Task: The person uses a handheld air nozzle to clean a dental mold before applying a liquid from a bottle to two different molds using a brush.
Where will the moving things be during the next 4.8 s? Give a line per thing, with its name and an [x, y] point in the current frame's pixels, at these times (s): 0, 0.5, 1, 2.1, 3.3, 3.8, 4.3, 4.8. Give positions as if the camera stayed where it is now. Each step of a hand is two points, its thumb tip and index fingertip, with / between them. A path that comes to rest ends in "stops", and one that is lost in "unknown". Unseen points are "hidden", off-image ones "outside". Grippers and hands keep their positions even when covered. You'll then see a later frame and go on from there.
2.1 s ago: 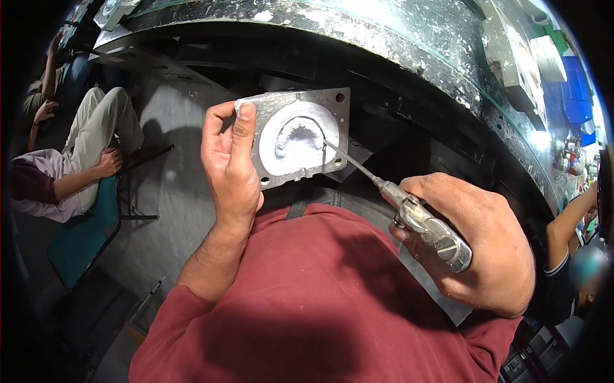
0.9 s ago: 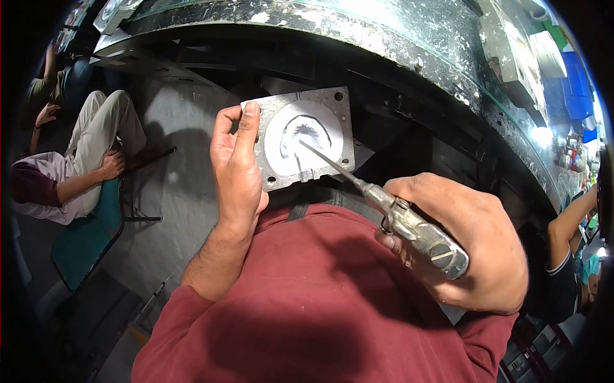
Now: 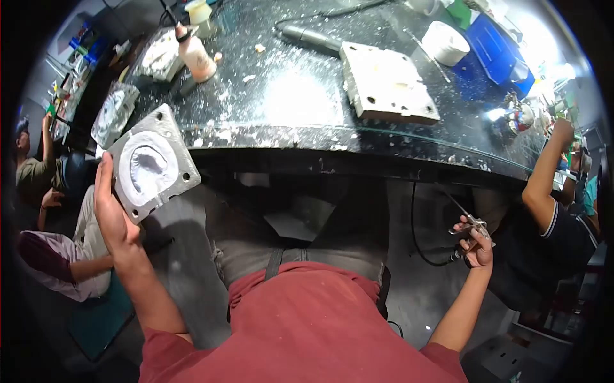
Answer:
metal mold with white and gray plaster cast: [152, 165] [247, 98] [271, 77] [237, 40] stops
metal air nozzle gun: [475, 228] [474, 215] hidden hidden hidden hidden hidden hidden
metal mold with yellow teeth: [388, 84] [388, 84] [388, 84] [388, 84] [388, 84] [388, 84] [366, 106] [359, 106]
small plastic bottle of orange liquid: [197, 58] [197, 58] [197, 58] [171, 114] [252, 55] [256, 75] stops
dark-handled brush with orange tip: [176, 24] [176, 24] [176, 24] [116, 102] [454, 56] [460, 92] [447, 103] [460, 105]
left hand: [106, 156]/[121, 145] [210, 62]/[226, 69] [234, 39]/[243, 57] [175, 113]/[162, 99] [280, 58]/[258, 33] [275, 77]/[249, 47] [368, 169]/[331, 51] [355, 160]/[302, 62]
right hand: [472, 231]/[464, 216] [479, 210]/[475, 202] [466, 193]/[480, 192] [236, 76]/outside [499, 44]/[472, 39] [489, 89]/[473, 87] [477, 101]/[463, 98] [491, 111]/[476, 106]

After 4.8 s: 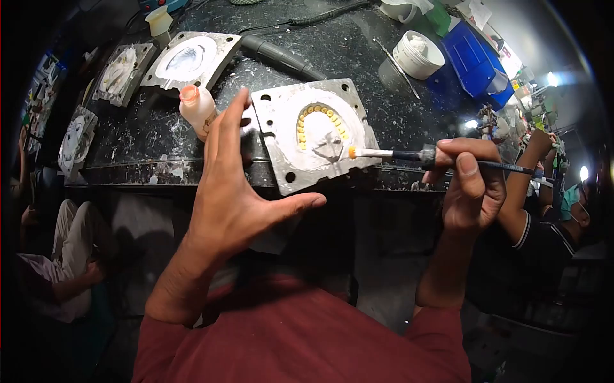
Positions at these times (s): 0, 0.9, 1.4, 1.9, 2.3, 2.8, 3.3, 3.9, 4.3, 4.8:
metal mold with yellow teeth: [316, 134] [318, 140] [314, 140] [311, 146] [310, 146] [304, 155] [276, 150] [271, 163] [264, 166] [270, 165]
dark-handled brush with orange tip: [422, 157] [385, 185] [388, 144] [376, 163] [380, 169] [383, 111] [401, 168] [389, 173] [370, 184] [361, 189]
left hand: [308, 199]/[249, 95] [309, 196]/[278, 80] [302, 195]/[276, 72] [297, 201]/[275, 69] [291, 200]/[267, 85] [295, 214]/[241, 77] [193, 106]/[262, 90] [229, 158]/[195, 96] [192, 135]/[222, 80] [193, 120]/[237, 78]
right hand: [460, 156]/[443, 148] [407, 198]/[414, 186] [417, 165]/[413, 151] [421, 158]/[408, 136] [433, 166]/[412, 143] [418, 157]/[402, 118] [433, 192]/[420, 158] [428, 200]/[414, 173] [414, 208]/[396, 189] [400, 225]/[385, 193]

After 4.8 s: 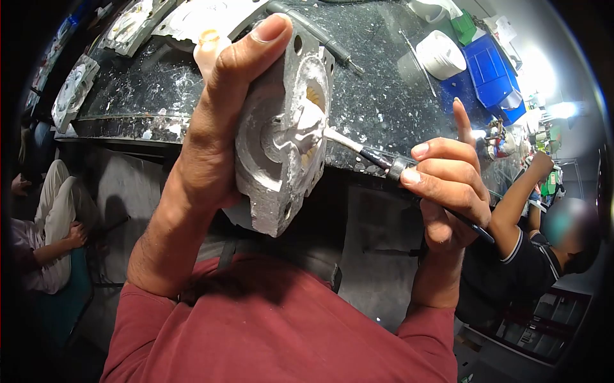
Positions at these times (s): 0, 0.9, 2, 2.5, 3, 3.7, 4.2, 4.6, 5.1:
metal mold with yellow teeth: [288, 126] [296, 139] [294, 150] [290, 148] [288, 152] [285, 147] [282, 145] [290, 161] [283, 146]
dark-handled brush with orange tip: [391, 167] [391, 201] [428, 201] [397, 188] [397, 207] [383, 230] [383, 238] [397, 213] [400, 200]
left hand: [217, 52]/[271, 24] [258, 46]/[315, 63] [204, 79]/[276, 83] [156, 80]/[261, 69] [222, 117]/[255, 108] [170, 111]/[247, 81] [156, 122]/[236, 81] [175, 81]/[273, 73] [196, 75]/[253, 62]
right hand: [423, 213]/[408, 177] [440, 295]/[412, 215] [473, 208]/[446, 198] [433, 198]/[402, 199] [441, 235]/[427, 205] [403, 264]/[398, 236] [404, 268]/[399, 241] [416, 247]/[414, 216] [422, 226]/[421, 207]

